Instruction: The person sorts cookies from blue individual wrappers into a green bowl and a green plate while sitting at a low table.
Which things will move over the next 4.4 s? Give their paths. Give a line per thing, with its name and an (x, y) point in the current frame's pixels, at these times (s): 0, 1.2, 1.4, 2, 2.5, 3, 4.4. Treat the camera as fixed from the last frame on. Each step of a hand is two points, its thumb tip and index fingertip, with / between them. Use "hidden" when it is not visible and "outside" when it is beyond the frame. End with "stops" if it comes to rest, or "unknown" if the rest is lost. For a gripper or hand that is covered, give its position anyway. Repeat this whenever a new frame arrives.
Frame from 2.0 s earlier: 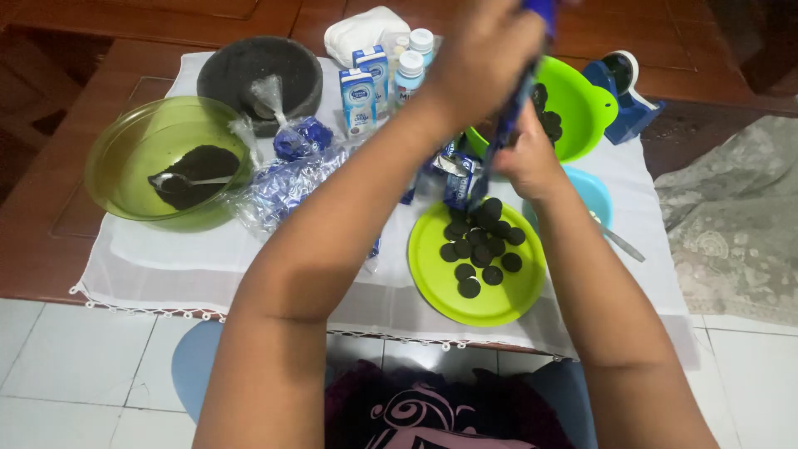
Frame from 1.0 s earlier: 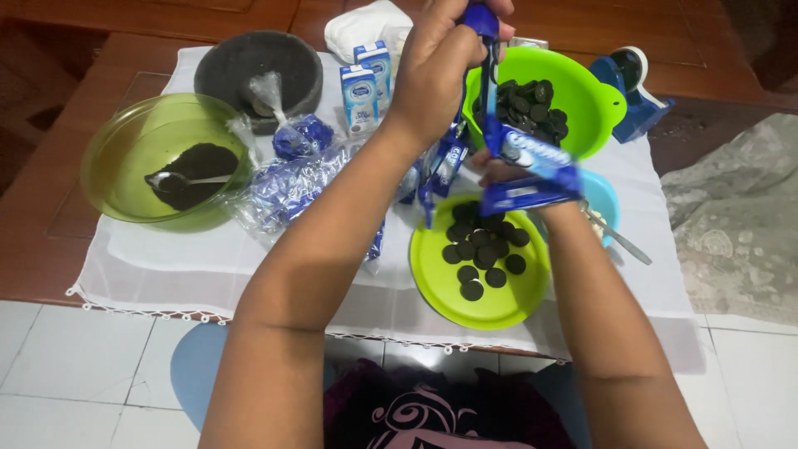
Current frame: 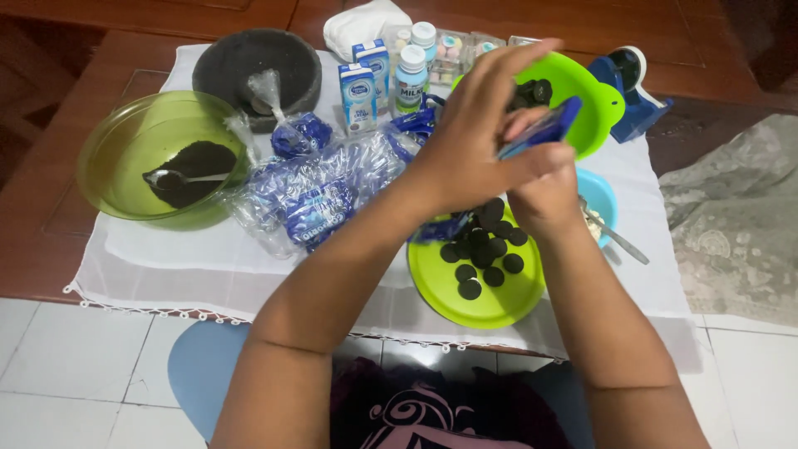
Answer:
strip of blue cookie packets: (517, 150) (482, 208) (487, 204) (510, 236) (508, 235) (493, 239) (494, 251)
left hand: (565, 154)/(552, 45) (502, 231)/(498, 172) (495, 218)/(505, 171) (499, 246)/(522, 233) (502, 244)/(514, 227) (508, 234)/(513, 231) (528, 207)/(505, 202)
right hand: (505, 172)/(512, 128) (493, 191)/(497, 164) (499, 221)/(513, 154) (535, 244)/(509, 217) (525, 256)/(518, 218) (522, 239)/(513, 231) (443, 236)/(452, 200)

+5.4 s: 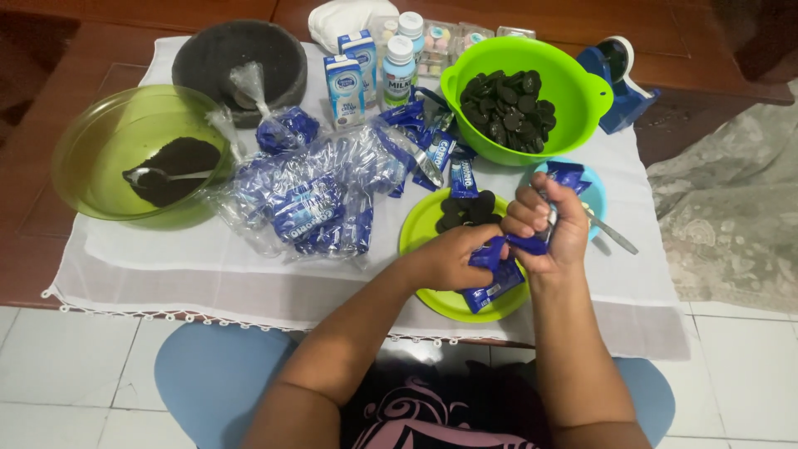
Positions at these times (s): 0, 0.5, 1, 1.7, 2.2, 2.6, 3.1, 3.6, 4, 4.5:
strip of blue cookie packets: (505, 252) (492, 245) (486, 250) (486, 248) (441, 256) stops
strip of blue cookie packets: (305, 207) (305, 207) (305, 207) (305, 207) (305, 207) (325, 196) (330, 189) (355, 190) (409, 170) (572, 157)
clear plastic bag: (322, 180) (322, 180) (322, 180) (322, 180) (321, 173) (324, 179) (326, 177) (346, 177) (341, 176) (340, 165)
left hand: (490, 276)/(511, 242) (500, 243)/(475, 202) (471, 186)/(470, 189) (467, 271)/(459, 263) (315, 231)/(295, 174) (315, 225)/(315, 179) (312, 219)/(320, 173) (320, 211)/(332, 185) (318, 209)/(331, 199) (346, 203)/(300, 154)
right hand: (551, 183)/(543, 184) (490, 237)/(510, 211) (497, 242)/(513, 207) (495, 219)/(504, 189) (399, 130)/(384, 133) (364, 190)/(349, 162) (361, 211)/(356, 174) (393, 199)/(388, 177) (454, 148)/(454, 135) (634, 118)/(642, 114)

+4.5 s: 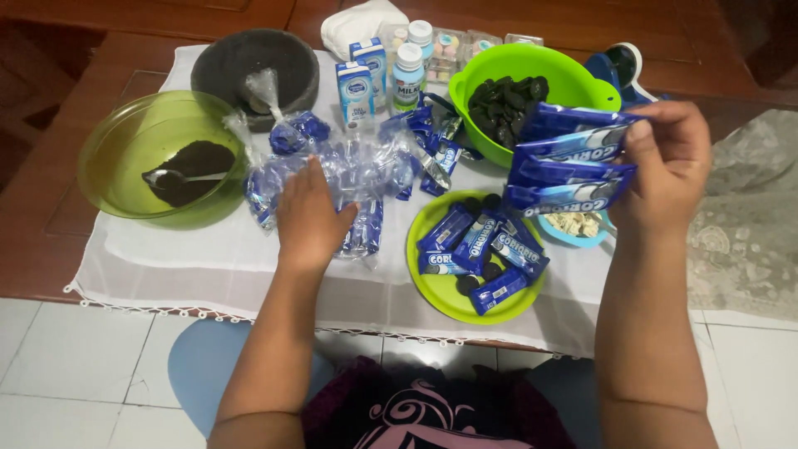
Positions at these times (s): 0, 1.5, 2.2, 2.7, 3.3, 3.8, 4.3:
strip of blue cookie packets: (574, 160) (518, 188) (521, 229) (529, 219) (511, 222) (502, 228) (492, 236)
left hand: (354, 205)/(310, 157) (526, 230)/(510, 209) (510, 262)/(511, 265) (519, 242)/(525, 238) (508, 255)/(496, 180) (497, 247)/(495, 218) (463, 244)/(472, 205)
right hand: (637, 123)/(646, 119) (528, 185)/(561, 174) (585, 160)/(562, 160) (626, 158)/(608, 157) (509, 202)/(518, 172) (506, 247)/(509, 209) (523, 251)/(533, 212)

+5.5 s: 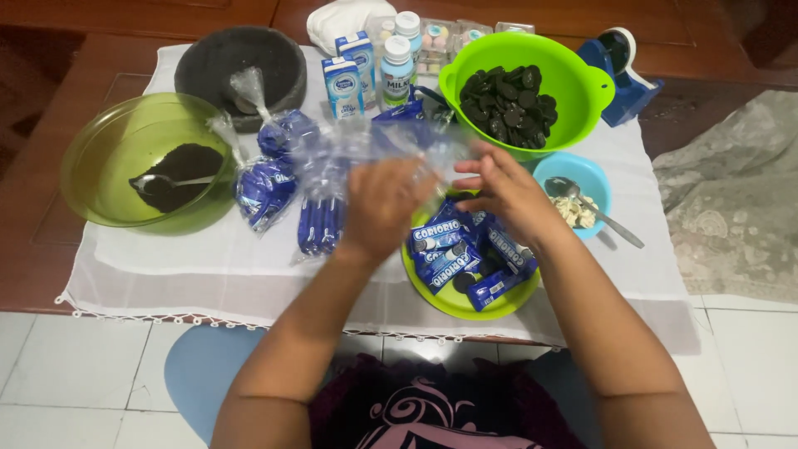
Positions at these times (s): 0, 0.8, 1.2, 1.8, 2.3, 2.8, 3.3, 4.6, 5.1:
clear plastic bag: (380, 156) (437, 137) (412, 147) (430, 171) (445, 202) (453, 195) (447, 198) (346, 190) (347, 185)
bunch of empty blue wrappers: (405, 116) (405, 116) (405, 116) (405, 116) (405, 116) (405, 116) (405, 116) (387, 149) (395, 139)
left hand: (417, 187)/(426, 182) (425, 183)/(421, 173) (404, 174)/(407, 179) (433, 202)/(430, 190) (428, 198)/(430, 188) (422, 202)/(426, 213) (428, 214)/(439, 175) (330, 205)/(317, 172) (333, 195)/(321, 163)
right hand: (487, 160)/(475, 145) (444, 190)/(456, 163) (458, 187)/(459, 176) (462, 191)/(465, 183) (464, 197)/(464, 187) (489, 200)/(479, 199) (459, 223)/(453, 178) (401, 179)/(389, 139) (427, 137)/(413, 122)

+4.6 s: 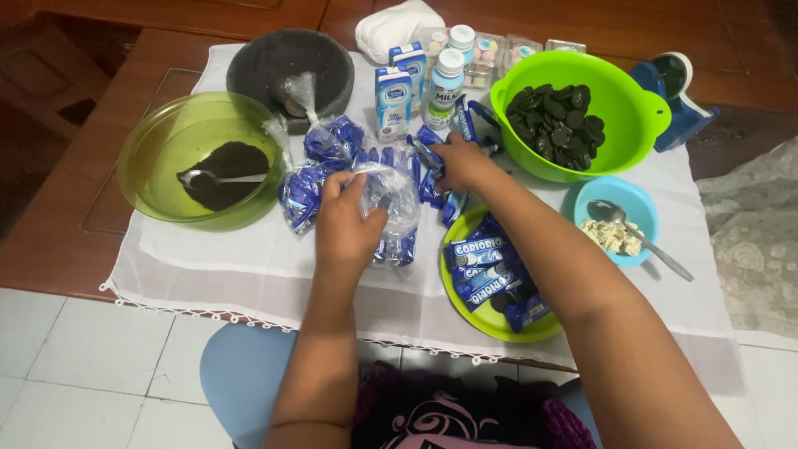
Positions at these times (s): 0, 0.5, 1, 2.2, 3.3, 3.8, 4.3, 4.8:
clear plastic bag: (389, 200) (391, 194) (432, 149) (457, 160) (455, 173) (452, 174) (462, 176) (430, 160)
bunch of empty blue wrappers: (436, 162) (448, 153) (532, 92) (479, 131) (468, 177) (456, 162) (471, 179) (431, 165)
left hand: (374, 214)/(363, 180) (378, 204)/(367, 172) (427, 166)/(417, 134) (467, 185)/(475, 138) (474, 171)/(454, 174) (427, 142)/(445, 149) (451, 174)/(470, 158) (426, 162)/(422, 147)
right hand: (437, 190)/(428, 150) (468, 150)/(456, 135) (505, 103)/(520, 86) (491, 136)/(483, 133) (484, 173)/(471, 159) (455, 174)/(461, 165) (462, 161)/(483, 147) (473, 158)/(465, 124)

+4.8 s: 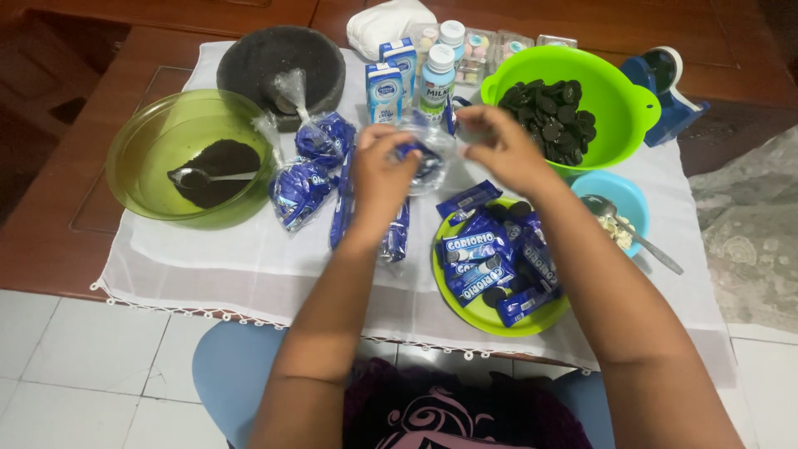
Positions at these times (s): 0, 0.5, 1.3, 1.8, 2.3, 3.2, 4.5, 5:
clear plastic bag: (421, 156) (394, 163) (404, 168) (424, 166) (443, 173) (449, 180) (430, 145) (428, 144)
bunch of empty blue wrappers: (419, 160) (391, 165) (402, 171) (422, 164) (441, 176) (449, 182) (427, 145) (428, 141)
small bunch of empty blue wrappers: (455, 115) (453, 110) (461, 190) (512, 108) (447, 156) (454, 159) (433, 135) (434, 134)
left hand: (417, 158)/(413, 143) (382, 162)/(371, 145) (397, 170)/(384, 150) (419, 161)/(412, 141) (437, 170)/(429, 140) (441, 157)/(438, 143) (420, 159)/(417, 126) (430, 166)/(416, 114)
right hand: (465, 154)/(456, 120) (446, 151)/(433, 136) (470, 205)/(465, 191) (498, 121)/(531, 101) (456, 156)/(449, 143) (449, 177)/(440, 144) (452, 149)/(445, 139) (442, 131)/(443, 124)

